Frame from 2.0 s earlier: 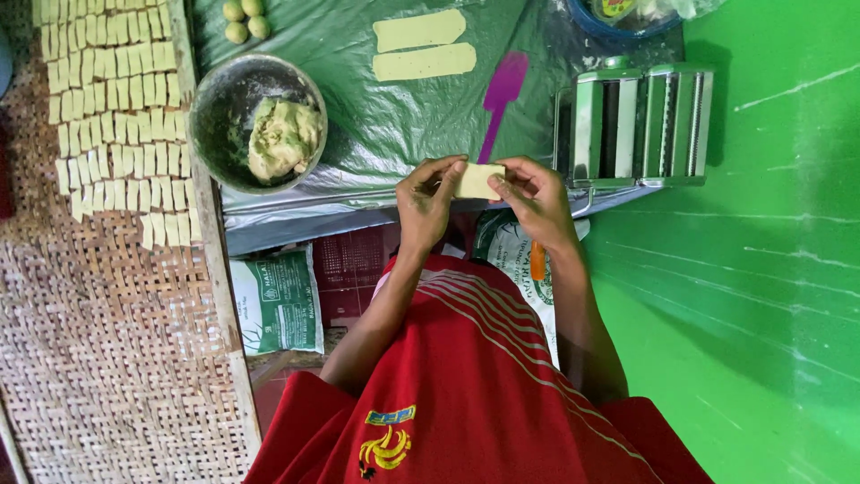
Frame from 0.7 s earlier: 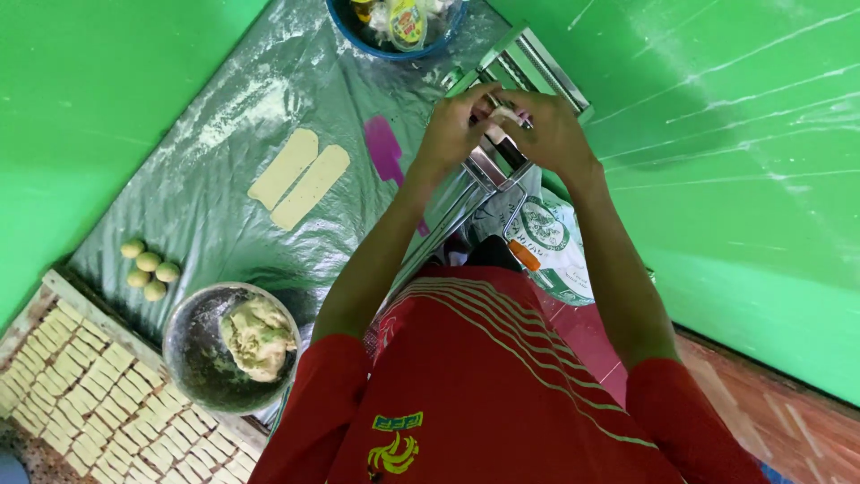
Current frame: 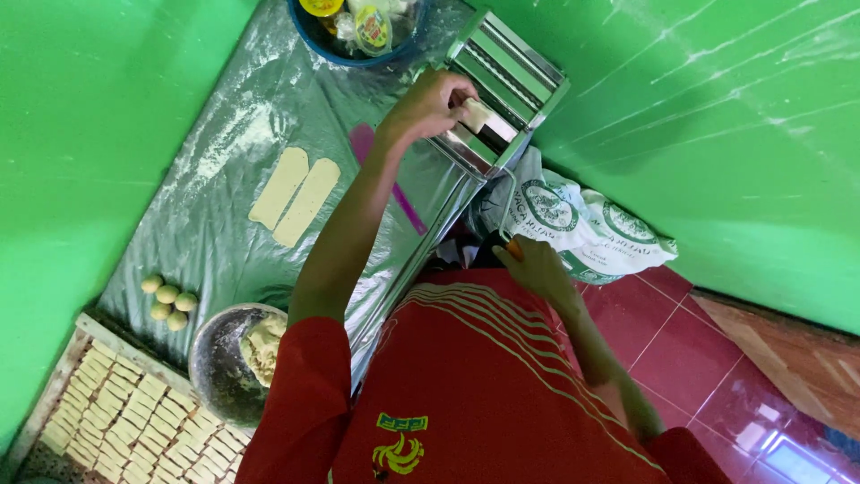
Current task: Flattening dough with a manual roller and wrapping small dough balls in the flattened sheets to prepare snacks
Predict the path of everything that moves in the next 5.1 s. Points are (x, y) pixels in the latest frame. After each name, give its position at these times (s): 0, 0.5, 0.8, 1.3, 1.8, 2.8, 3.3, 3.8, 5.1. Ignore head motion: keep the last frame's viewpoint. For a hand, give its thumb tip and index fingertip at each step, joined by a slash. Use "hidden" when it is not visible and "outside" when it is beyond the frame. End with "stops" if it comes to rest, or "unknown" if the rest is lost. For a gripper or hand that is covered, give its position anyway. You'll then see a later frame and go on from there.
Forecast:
flat pale dough sheet: (476, 116) (481, 121) (482, 130) (472, 144) (472, 144) (472, 144) (457, 173) (453, 177) (444, 179)
roller crank with orange handle: (515, 250) (552, 243) (594, 209) (576, 188) (532, 215) (559, 251) (606, 190) (560, 191) (610, 177)
left hand: (463, 114)/(472, 105) (466, 117)/(480, 110) (484, 135)/(485, 124) (423, 173)/(410, 158) (447, 158)/(452, 150) (452, 171)/(447, 167) (449, 175)/(447, 175) (448, 180)/(447, 181) (434, 197)/(432, 199)
right hand: (499, 250)/(513, 261) (536, 247)/(550, 254) (576, 207)/(587, 218) (558, 187)/(571, 194) (521, 214)/(531, 227) (537, 254)/(548, 268) (583, 196)/(599, 202) (546, 192)/(556, 204) (591, 184)/(605, 192)

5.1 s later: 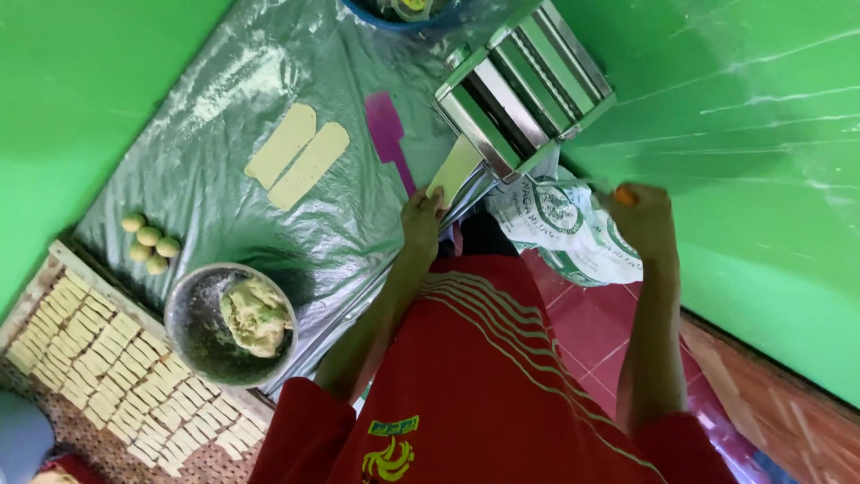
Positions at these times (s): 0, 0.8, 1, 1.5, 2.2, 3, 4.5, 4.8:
flat pale dough sheet: (454, 171) (439, 191) (428, 207) (350, 187) (348, 180) stops
roller crank with orange handle: (626, 196) (588, 165) stops
left hand: (441, 187)/(438, 188) (428, 192)/(429, 190) (416, 212)/(415, 202) (314, 213)/(313, 217) (344, 214)/(318, 196) (365, 217)/(320, 201) (356, 224)/(309, 211) (344, 220)/(297, 215)
right hand: (605, 202)/(617, 212) (484, 200)/(480, 215) (465, 163)/(432, 201) (349, 164)/(359, 165) (349, 206)/(336, 176) (350, 211)/(332, 176) (350, 200)/(333, 168) (355, 196)/(337, 165)

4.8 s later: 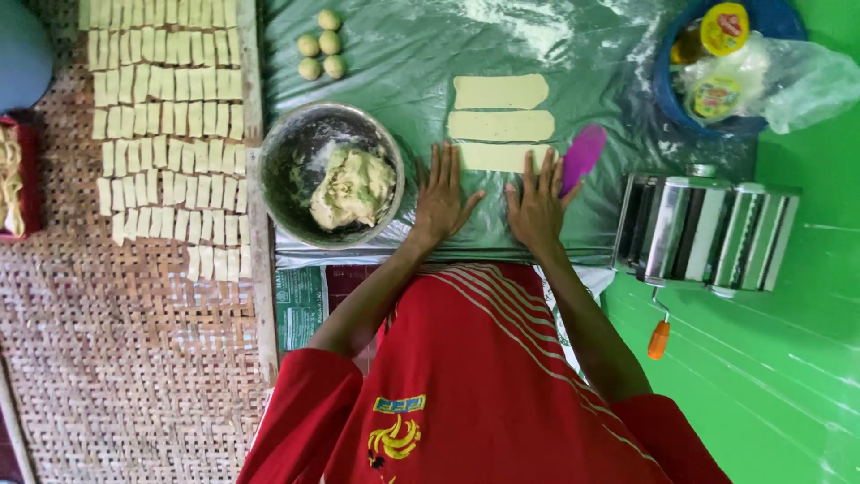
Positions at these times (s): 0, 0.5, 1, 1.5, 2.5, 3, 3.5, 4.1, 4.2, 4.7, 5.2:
small dough ball: (328, 20) (328, 20) (334, 5) outside (453, 185) (459, 187) (465, 190) (473, 204) (465, 198) (474, 206) (483, 214)
left hand: (487, 192)/(456, 148) (404, 63)/(401, 54) (308, 32)/(309, 22) outside (458, 189)/(454, 178) (433, 195)/(427, 164) (415, 182)/(427, 161) (405, 175)/(424, 164) (404, 177)/(423, 164) (408, 184)/(424, 173) (410, 187)/(430, 177)
right hand: (508, 184)/(528, 152) (525, 180)/(549, 155) (519, 190)/(532, 167) (528, 187)/(541, 161) (455, 165)/(437, 145) (497, 160)/(478, 158) (460, 175)/(452, 154) (478, 168)/(474, 193) (462, 182)/(458, 184) (492, 171)/(477, 199) (480, 198)/(471, 167)

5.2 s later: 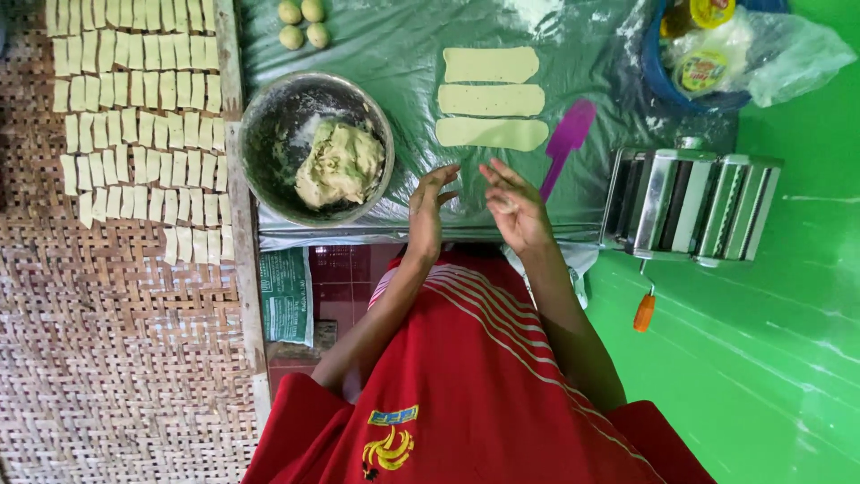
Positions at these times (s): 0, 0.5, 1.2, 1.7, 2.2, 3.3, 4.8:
left hand: (438, 174)/(457, 165) (447, 183)/(464, 177) (401, 158)/(428, 191) (439, 164)/(453, 198) (446, 184)/(504, 185) (404, 160)/(465, 130) (454, 181)/(467, 213)
right hand: (503, 188)/(493, 157) (510, 174)/(512, 206) (503, 185)/(484, 173) (503, 187)/(490, 171) (495, 191)/(480, 179) (494, 163)/(473, 160) (488, 195)/(473, 190)

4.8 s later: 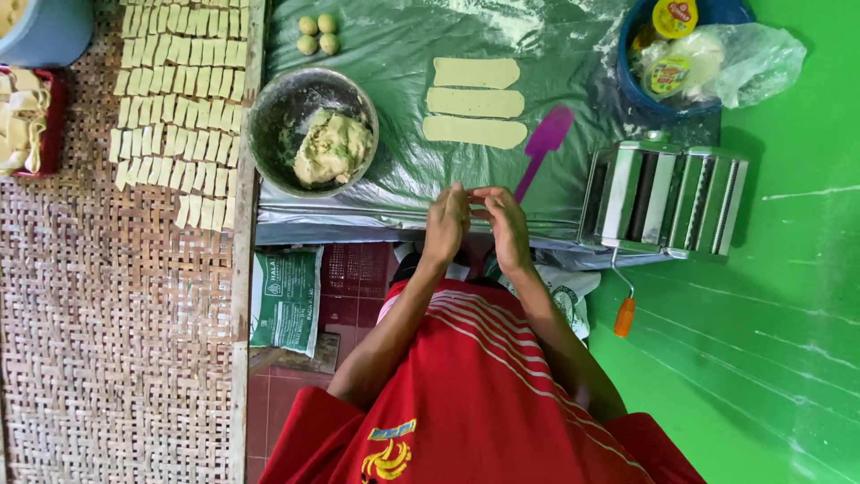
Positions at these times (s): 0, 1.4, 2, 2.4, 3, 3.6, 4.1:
small dough ball: hidden (463, 204) (484, 196) (499, 190) (492, 195) (497, 200) (494, 203)
left hand: (455, 181)/(466, 213) (426, 177)/(459, 195) (425, 189)/(463, 187) (422, 186)/(462, 186) (421, 187)/(460, 187) (423, 190)/(459, 190) (445, 194)/(468, 195)
right hand: (485, 195)/(473, 191) (455, 207)/(459, 190) (509, 180)/(502, 177) (498, 191)/(483, 159) (489, 190)/(481, 165) (501, 182)/(487, 171) (502, 195)/(494, 176)

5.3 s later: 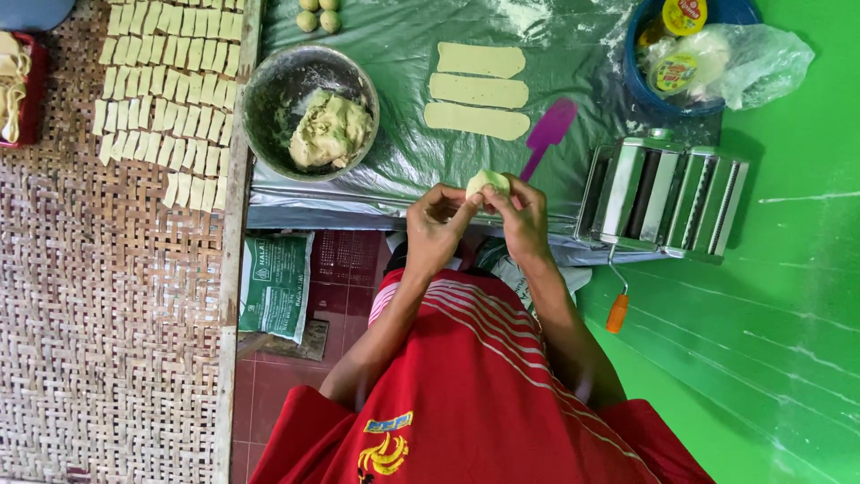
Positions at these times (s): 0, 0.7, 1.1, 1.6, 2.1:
left hand: (480, 198)/(472, 198) (477, 198)/(470, 188) (470, 194)/(463, 197) (484, 204)/(470, 185) (453, 191)/(457, 187)
right hand: (484, 187)/(483, 188) (482, 205)/(482, 216) (478, 202)/(471, 204) (493, 195)/(492, 170) (482, 204)/(487, 171)

